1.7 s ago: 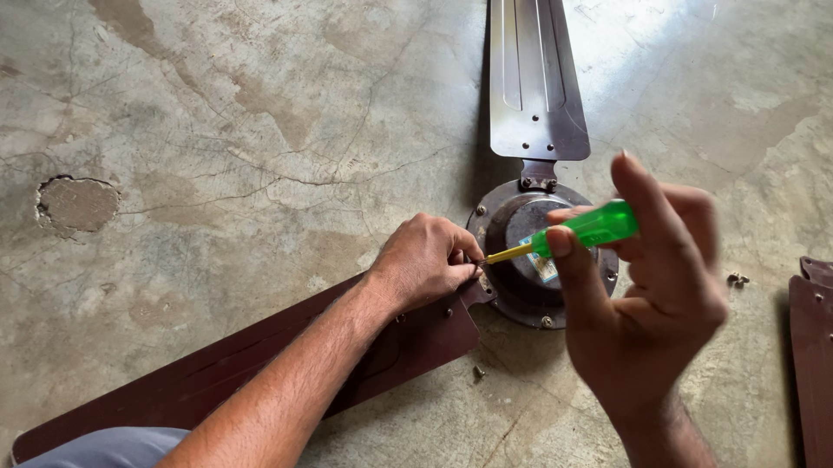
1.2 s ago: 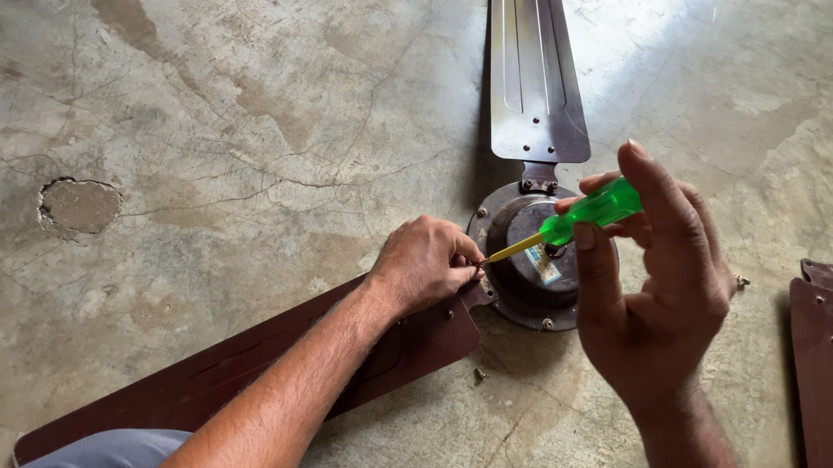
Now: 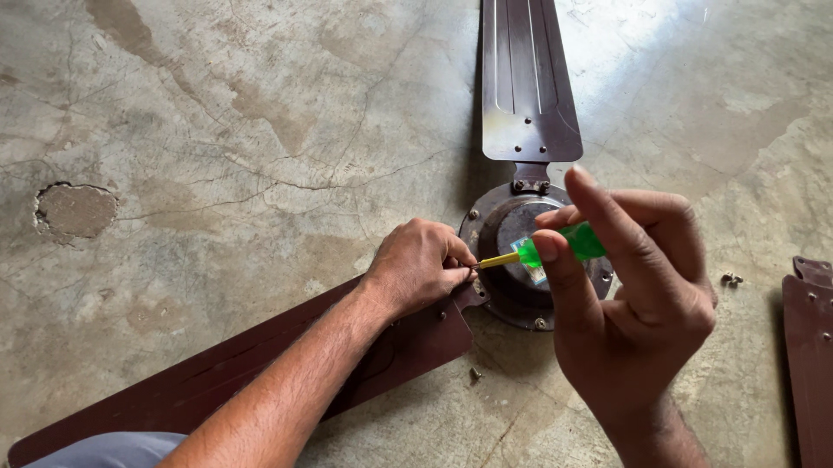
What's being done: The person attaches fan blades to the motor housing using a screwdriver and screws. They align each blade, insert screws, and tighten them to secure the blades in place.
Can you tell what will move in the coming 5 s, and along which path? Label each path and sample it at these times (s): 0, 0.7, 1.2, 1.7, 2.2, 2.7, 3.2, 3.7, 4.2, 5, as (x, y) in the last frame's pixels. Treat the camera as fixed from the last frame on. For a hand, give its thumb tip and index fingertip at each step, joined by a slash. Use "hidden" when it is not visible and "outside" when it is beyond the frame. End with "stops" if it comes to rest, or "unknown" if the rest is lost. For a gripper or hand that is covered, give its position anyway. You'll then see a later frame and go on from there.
green-handled screwdriver: (540, 250) (540, 246) (542, 261) (538, 258) (534, 257) (541, 248) (537, 253) (523, 246) (524, 258) (538, 262)
left hand: (467, 274)/(472, 269) (476, 283)/(474, 280) (476, 285)/(471, 281) (480, 287)/(468, 284) (481, 286)/(465, 284) (483, 281)/(466, 281) (482, 283)/(467, 280) (485, 285)/(470, 280) (479, 290)/(474, 283) (466, 289)/(467, 273)
right hand: (543, 234)/(576, 188) (558, 226)/(590, 185) (559, 251)/(602, 232) (541, 245)/(581, 202) (535, 240)/(572, 214) (549, 235)/(583, 200) (533, 238)/(568, 198) (518, 260)/(556, 223) (542, 254)/(553, 221) (545, 258)/(573, 213)

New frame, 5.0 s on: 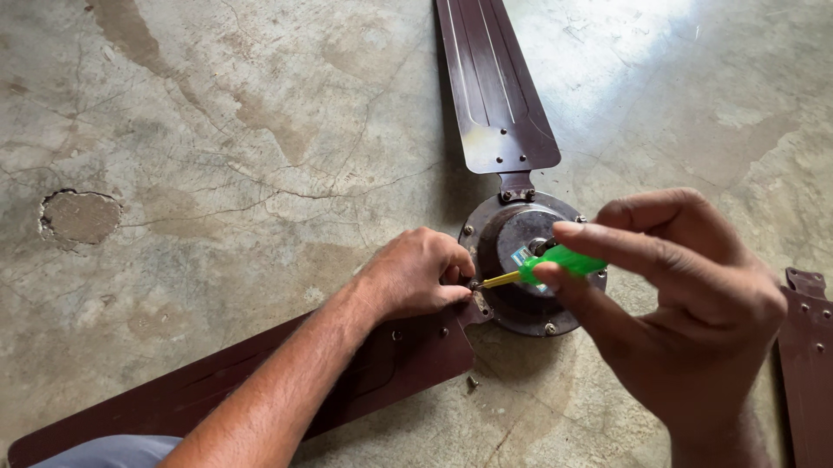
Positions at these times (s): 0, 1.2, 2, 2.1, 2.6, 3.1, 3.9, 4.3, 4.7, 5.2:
green-handled screwdriver: (536, 270) (548, 267) (542, 258) (541, 259) (536, 249) (534, 250) (599, 255) (520, 321) (536, 332) (545, 344)
small metal screw: (474, 286) (471, 285) (471, 285) (471, 285) (470, 281) (472, 282) (481, 265) (504, 270) (503, 290) (507, 292)
left hand: (465, 296)/(466, 279) (453, 296)/(450, 285) (451, 294)/(452, 288) (451, 295)/(453, 288) (466, 289)/(458, 285) (469, 291)/(462, 287) (477, 267)/(477, 262) (499, 265)/(501, 265) (499, 291)/(499, 300) (501, 288)/(502, 302)
right hand: (544, 267)/(571, 222) (569, 266)/(576, 227) (571, 250)/(585, 224) (570, 255)/(587, 223) (561, 238)/(572, 206) (565, 255)/(570, 210) (648, 214)/(646, 184) (538, 254)/(531, 239) (511, 306)/(507, 288) (500, 310)/(508, 287)

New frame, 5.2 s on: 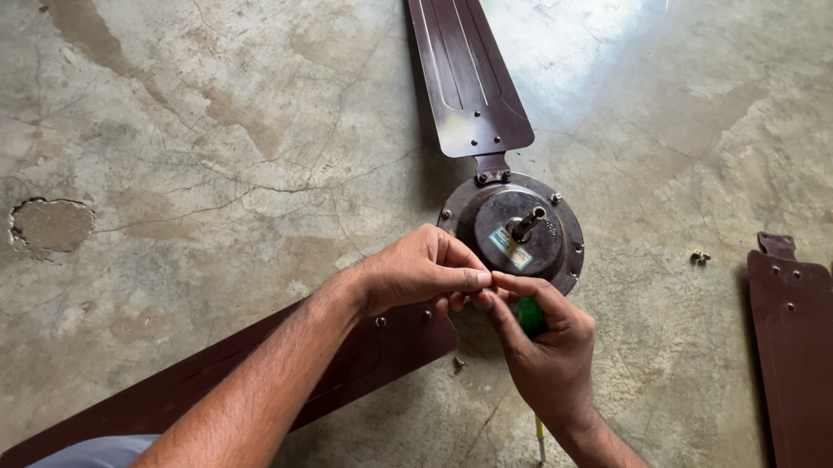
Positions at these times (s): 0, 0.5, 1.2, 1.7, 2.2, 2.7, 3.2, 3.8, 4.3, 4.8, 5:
green-handled screwdriver: (531, 331) (513, 327) (492, 345) (566, 298) (654, 301) (659, 302) (704, 302) (719, 305) stops
small metal screw: (491, 282) (482, 286) (489, 297) (496, 294) (524, 275) (588, 296) (616, 303) hidden hidden (662, 268) (662, 266)
small metal screw: (458, 361) (458, 361) (461, 371) (512, 295) (541, 291) (628, 321) hidden hidden hidden (671, 270) hidden
left hand: (486, 278)/(488, 292) (475, 271)/(479, 280) (482, 288)/(487, 298) (491, 241)/(541, 279) (502, 211)/(568, 235) (550, 244)/(616, 244) (617, 309)/(625, 276) (644, 267)/(657, 256) (664, 282)/(685, 269) (657, 282)/(659, 258) (657, 275)/(657, 260)
right hand: (486, 300)/(492, 277) (481, 346)/(483, 336) (459, 370)/(463, 364) (525, 297)/(504, 277) (652, 213)/(633, 201) (672, 202)/(654, 196) (721, 208)/(696, 205) (749, 220)/(730, 220) (753, 213)/(738, 217) stops

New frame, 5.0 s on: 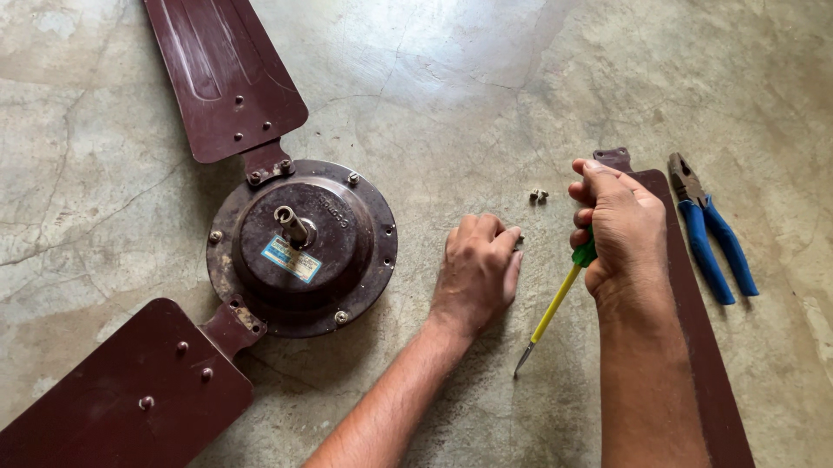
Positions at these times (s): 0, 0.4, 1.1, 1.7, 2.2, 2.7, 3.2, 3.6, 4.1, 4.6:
green-handled screwdriver: (577, 268) (575, 269) (540, 252) (435, 343) (459, 332) (401, 354) stops
maroon fan blade: (115, 400) (115, 400) (115, 400) (115, 400) (128, 437) (151, 420) (227, 321) (323, 259) (397, 266) (596, 338)
left hand: (518, 251)/(515, 233) (520, 245)/(515, 240) (528, 282)/(526, 258) (301, 382)/(296, 355) (209, 299)/(199, 332) (212, 276)/(192, 322) (190, 251)/(190, 251) (180, 260)/(192, 275) (326, 158)/(346, 184) (517, 308)/(531, 328)
right hand: (588, 164)/(578, 167) (584, 164)/(573, 168) (582, 164)/(560, 161) (424, 314)/(454, 342) (467, 312)/(485, 334) (351, 377)/(379, 351) (330, 304)/(324, 324) (376, 266)/(359, 300) (431, 284)/(404, 252) (724, 383)/(681, 344)

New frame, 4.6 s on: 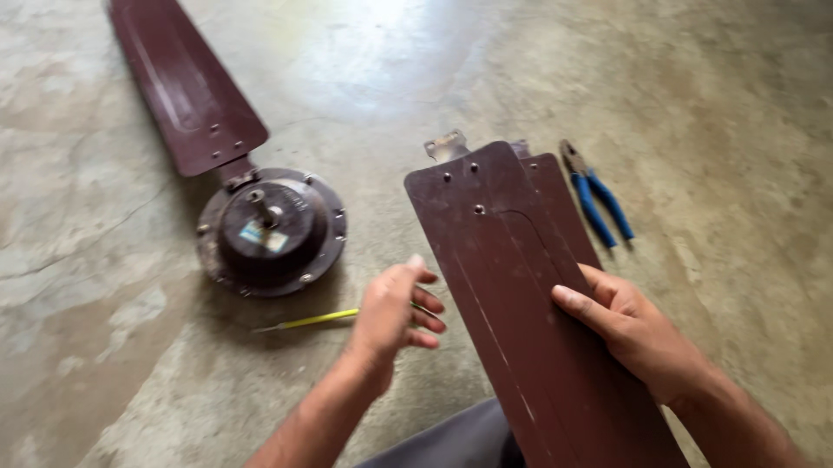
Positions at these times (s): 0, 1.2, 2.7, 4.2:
maroon fan blade: (536, 319) (572, 305) (578, 312) (504, 249)
left hand: (415, 257)/(437, 279) (526, 244)/(516, 243) (529, 260)/(517, 257) (245, 251)/(215, 225)
right hand: (556, 286)/(540, 273) (583, 268)/(598, 250) (586, 270)/(599, 258) (299, 260)/(313, 223)

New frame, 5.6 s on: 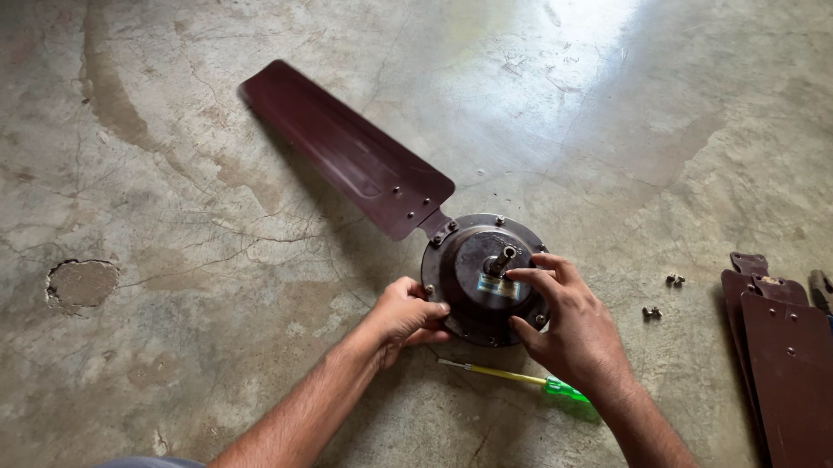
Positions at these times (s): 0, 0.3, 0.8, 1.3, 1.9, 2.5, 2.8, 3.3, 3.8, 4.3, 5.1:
green-handled screwdriver: (527, 378) (527, 378) (527, 378) (527, 378) (527, 378) (527, 378) (527, 378) (510, 367) (518, 365) (502, 334) (512, 272)
maroon fan blade: (348, 147) (304, 180) (234, 299) (227, 314) (228, 317) (225, 314) (230, 314) (214, 330) stops
left hand: (444, 307)/(433, 295) (464, 317)/(456, 308) (499, 334)/(484, 343) (502, 334)/(491, 345) (499, 339)/(496, 353) (482, 353)/(456, 349) (414, 358)/(418, 253) (405, 351)/(405, 242) (429, 320)/(429, 285) (441, 293)/(453, 294) (423, 296)/(433, 308)
right hand: (512, 328)/(511, 274) (504, 318)/(514, 263) (501, 324)/(513, 260) (502, 324)/(509, 263) (491, 328)/(511, 265) (493, 326)/(507, 264) (500, 323)/(516, 265) (509, 368)/(509, 356) (505, 358)/(504, 345) (509, 326)/(504, 310) (488, 286)/(503, 270)

